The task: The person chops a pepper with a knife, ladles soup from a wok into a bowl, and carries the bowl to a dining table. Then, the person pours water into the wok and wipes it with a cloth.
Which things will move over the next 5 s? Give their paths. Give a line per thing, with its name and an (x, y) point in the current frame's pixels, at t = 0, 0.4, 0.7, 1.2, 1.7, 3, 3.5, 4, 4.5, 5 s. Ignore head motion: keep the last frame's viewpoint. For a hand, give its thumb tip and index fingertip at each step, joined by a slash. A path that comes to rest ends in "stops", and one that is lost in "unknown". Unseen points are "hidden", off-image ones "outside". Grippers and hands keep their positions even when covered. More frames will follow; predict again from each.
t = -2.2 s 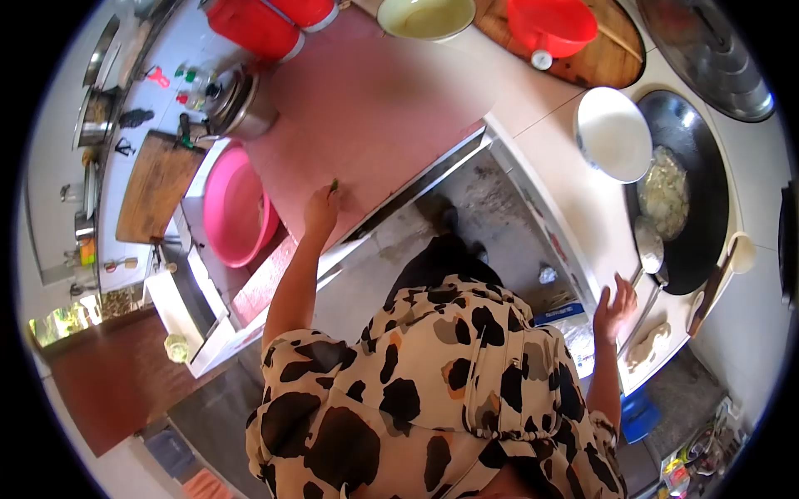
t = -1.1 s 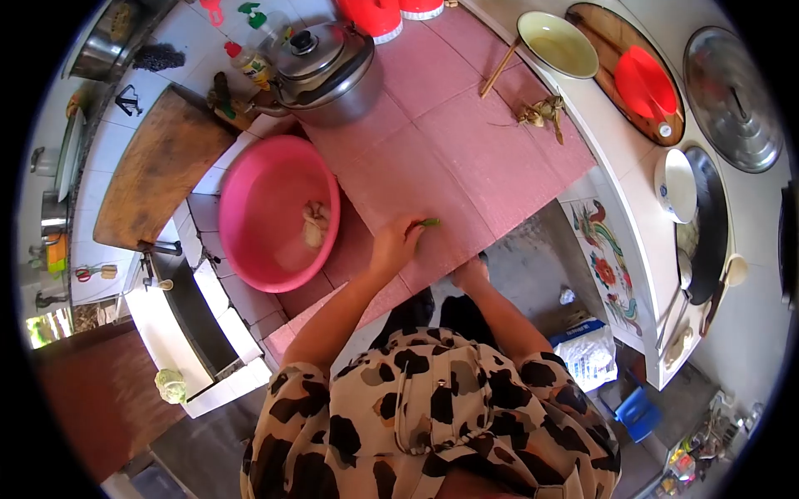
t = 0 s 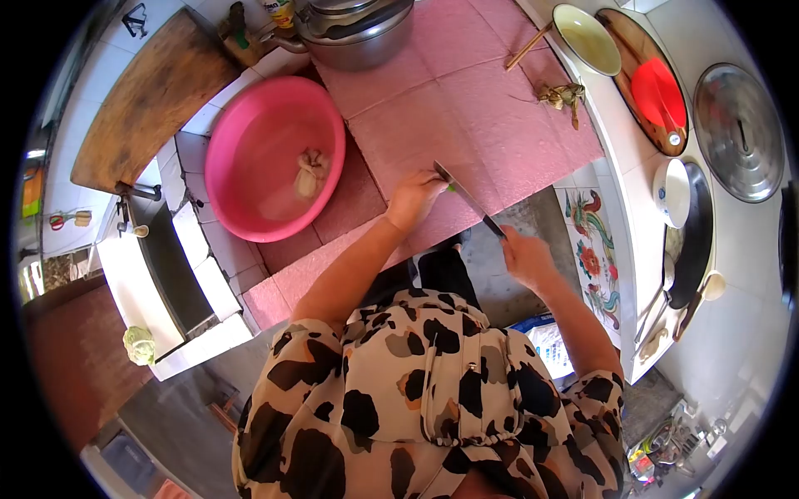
green pepper: (449, 187) (451, 183) (445, 194) (439, 192) (435, 202) (433, 206) (429, 201) (427, 212) (434, 204) (429, 217)
steel cleaver: (467, 198) (445, 181) (452, 168) (446, 189) (418, 161) (437, 187) (422, 182) (414, 174) (429, 193) (422, 176)
left hand: (438, 190)/(446, 185) (438, 190)/(449, 182) (434, 197)/(442, 191) (432, 194)/(433, 190) (428, 204)/(436, 195) (425, 206)/(426, 202) (426, 208)/(426, 200) (423, 215)/(420, 209) (425, 206)/(425, 199) (420, 218)/(422, 211)
right hand: (505, 244)/(501, 229) (484, 219)/(480, 206) (483, 209)/(481, 197) (480, 232)/(481, 223) (452, 199)/(455, 188) (466, 232)/(471, 225) (453, 224)/(455, 217) (451, 211)/(452, 204) (467, 230)/(466, 222) (458, 211)/(460, 203)

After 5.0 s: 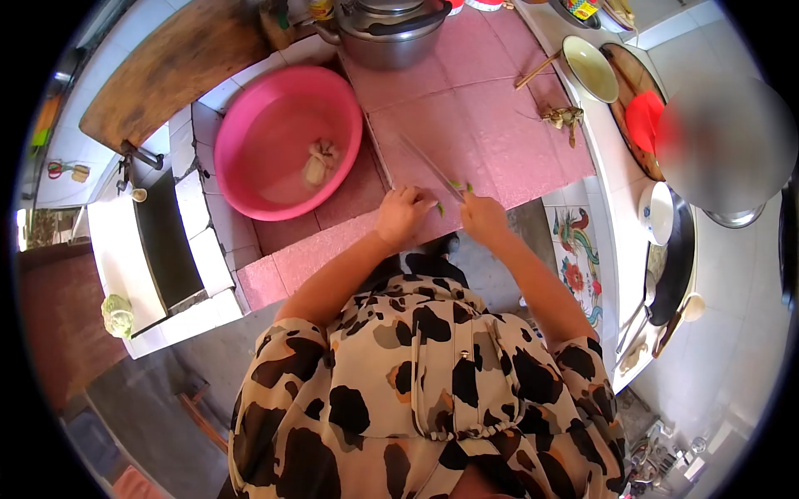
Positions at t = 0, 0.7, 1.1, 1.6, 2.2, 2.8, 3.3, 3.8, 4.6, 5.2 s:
green pepper: (438, 207) (440, 194) (436, 198) (453, 190) (456, 192) (454, 192) (453, 193) (486, 169) (485, 83) (484, 78)
steel cleaver: (434, 171) (424, 178) (423, 164) (425, 176) (511, 172) (507, 214) (458, 218) (477, 196) (488, 109) (495, 101)
left hand: (429, 208)/(431, 202) (430, 200)/(436, 192) (429, 200)/(429, 194) (430, 198)/(430, 194) (442, 194)/(440, 192) (436, 192)/(441, 174) (445, 197)/(449, 176) (449, 164)/(453, 144) (479, 169)/(480, 156) (334, 173)/(329, 171)
right hand: (464, 205)/(466, 200) (458, 211)/(458, 206) (453, 197)/(454, 192) (456, 213)/(457, 210) (517, 194)/(506, 209) (511, 238)/(509, 246) (466, 246)/(466, 250) (479, 229)/(484, 222) (511, 133)/(508, 120) (530, 127)/(530, 109)

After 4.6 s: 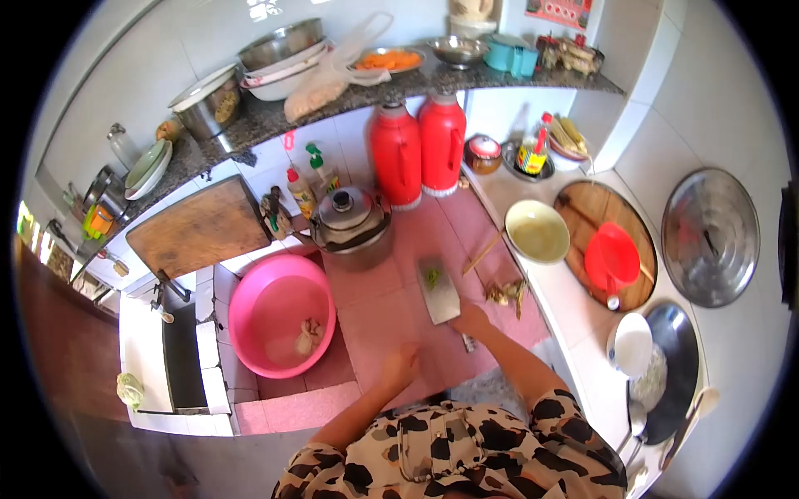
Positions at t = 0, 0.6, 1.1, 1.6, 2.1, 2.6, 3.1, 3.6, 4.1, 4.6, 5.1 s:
metal ladle: (635, 423) (635, 423) (635, 423) (635, 423) (635, 423) (635, 423) (635, 423) (638, 420) (688, 418) (691, 446) (684, 393)
wet beige dishcloth: (308, 336) (308, 336) (313, 319) (271, 321) (293, 335) hidden hidden hidden hidden hidden hidden
left hand: (416, 357)/(418, 346) (309, 353)/(306, 350) (310, 315)/(307, 314) (288, 322)/(277, 309) (278, 330)/(273, 326) (474, 360)/(466, 361) (557, 387)/(560, 387) (524, 376)/(521, 379) (625, 458)/(632, 459) (631, 498)/(636, 494) (622, 455)/(626, 456)
right hand: (453, 320)/(452, 308) (465, 314)/(468, 296) (449, 364)/(448, 353) (435, 380)/(436, 371) (459, 397)/(459, 385) (598, 471)/(603, 464) (607, 484)/(619, 477) (618, 471)/(628, 460) (660, 468)/(663, 461) (655, 498)/(662, 490) (673, 440)/(676, 432)

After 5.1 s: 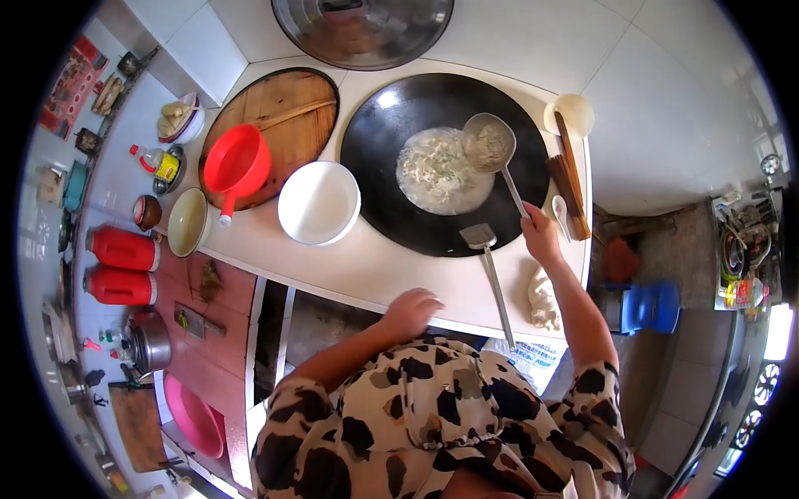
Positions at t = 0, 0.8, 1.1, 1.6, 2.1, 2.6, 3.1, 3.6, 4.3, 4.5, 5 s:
metal ladle: (492, 150) (460, 161) (451, 145) (436, 148) (471, 134) (441, 167) (485, 141) (446, 196) (491, 136) (489, 144) (462, 152)
left hand: (432, 311)/(439, 307) (290, 253)/(284, 243) stops
right hand: (526, 219)/(524, 204) (479, 188)/(474, 187) (494, 176)/(489, 169) (482, 180)/(474, 171) (516, 182)/(509, 168) (492, 208)/(485, 197) (516, 190)/(515, 176) (513, 219)/(497, 208) (523, 175)/(517, 162) (518, 178)/(513, 166) (502, 182)/(498, 173)

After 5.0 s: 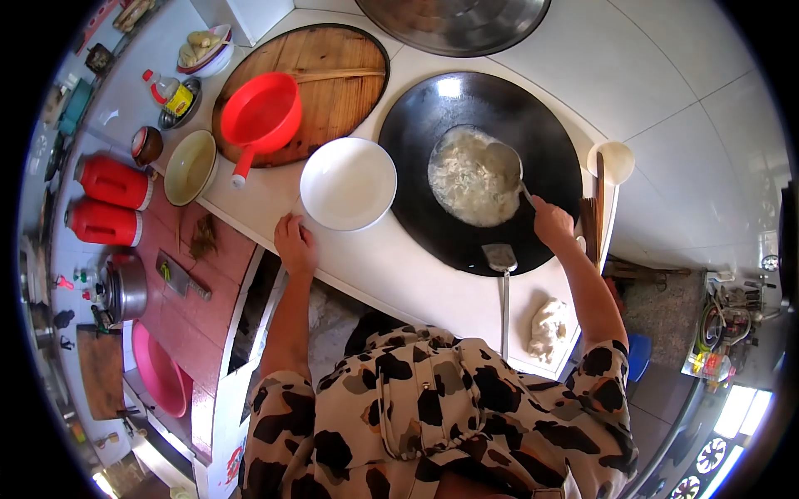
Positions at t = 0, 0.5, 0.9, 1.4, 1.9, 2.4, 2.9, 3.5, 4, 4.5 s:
metal ladle: (504, 167) (499, 145) (513, 148) (520, 143) (497, 170) (465, 164) (489, 179) (482, 179) (494, 188) (461, 138)
right hand: (541, 213)/(539, 202) (532, 194)/(531, 187) (550, 199)/(547, 189) (553, 192)/(547, 175) (525, 217)/(522, 202) (505, 215)/(500, 208) (523, 230)/(518, 220) (515, 240)/(511, 227) (516, 229)/(511, 226) (508, 188)/(503, 175)

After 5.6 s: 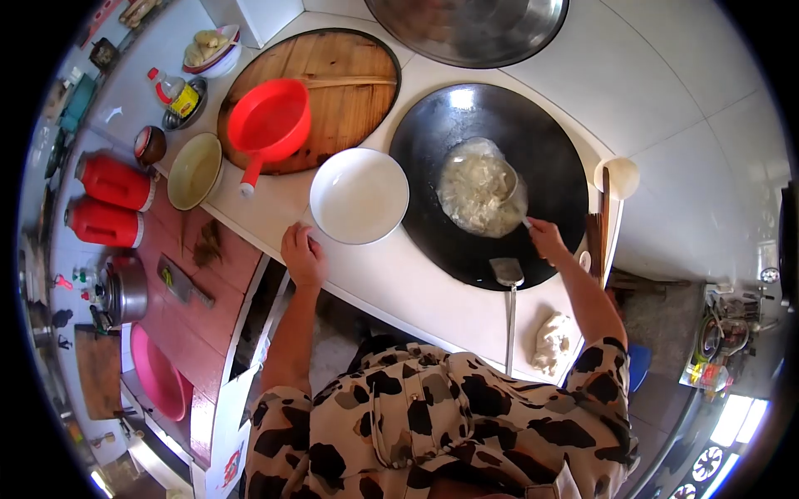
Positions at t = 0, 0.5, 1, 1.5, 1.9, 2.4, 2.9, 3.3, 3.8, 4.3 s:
metal ladle: (499, 186) (476, 176) (502, 184) (459, 167) (369, 191) (354, 201) (438, 152) (470, 183) (533, 177) (454, 177)
left hand: (309, 241)/(308, 229) (309, 239)/(309, 227) (309, 240)/(308, 228) (310, 242)/(306, 231) (307, 242)/(299, 231) (304, 240)/(290, 227) (307, 239)/(295, 226) stops
right hand: (529, 231)/(526, 221) (512, 231)/(509, 221) (538, 242)/(534, 230) (530, 246)/(523, 229) (457, 261)/(448, 242) (440, 254)/(426, 233) (512, 236)/(496, 212) (532, 221)/(523, 209) (558, 224)/(557, 211) (478, 235)/(477, 223)

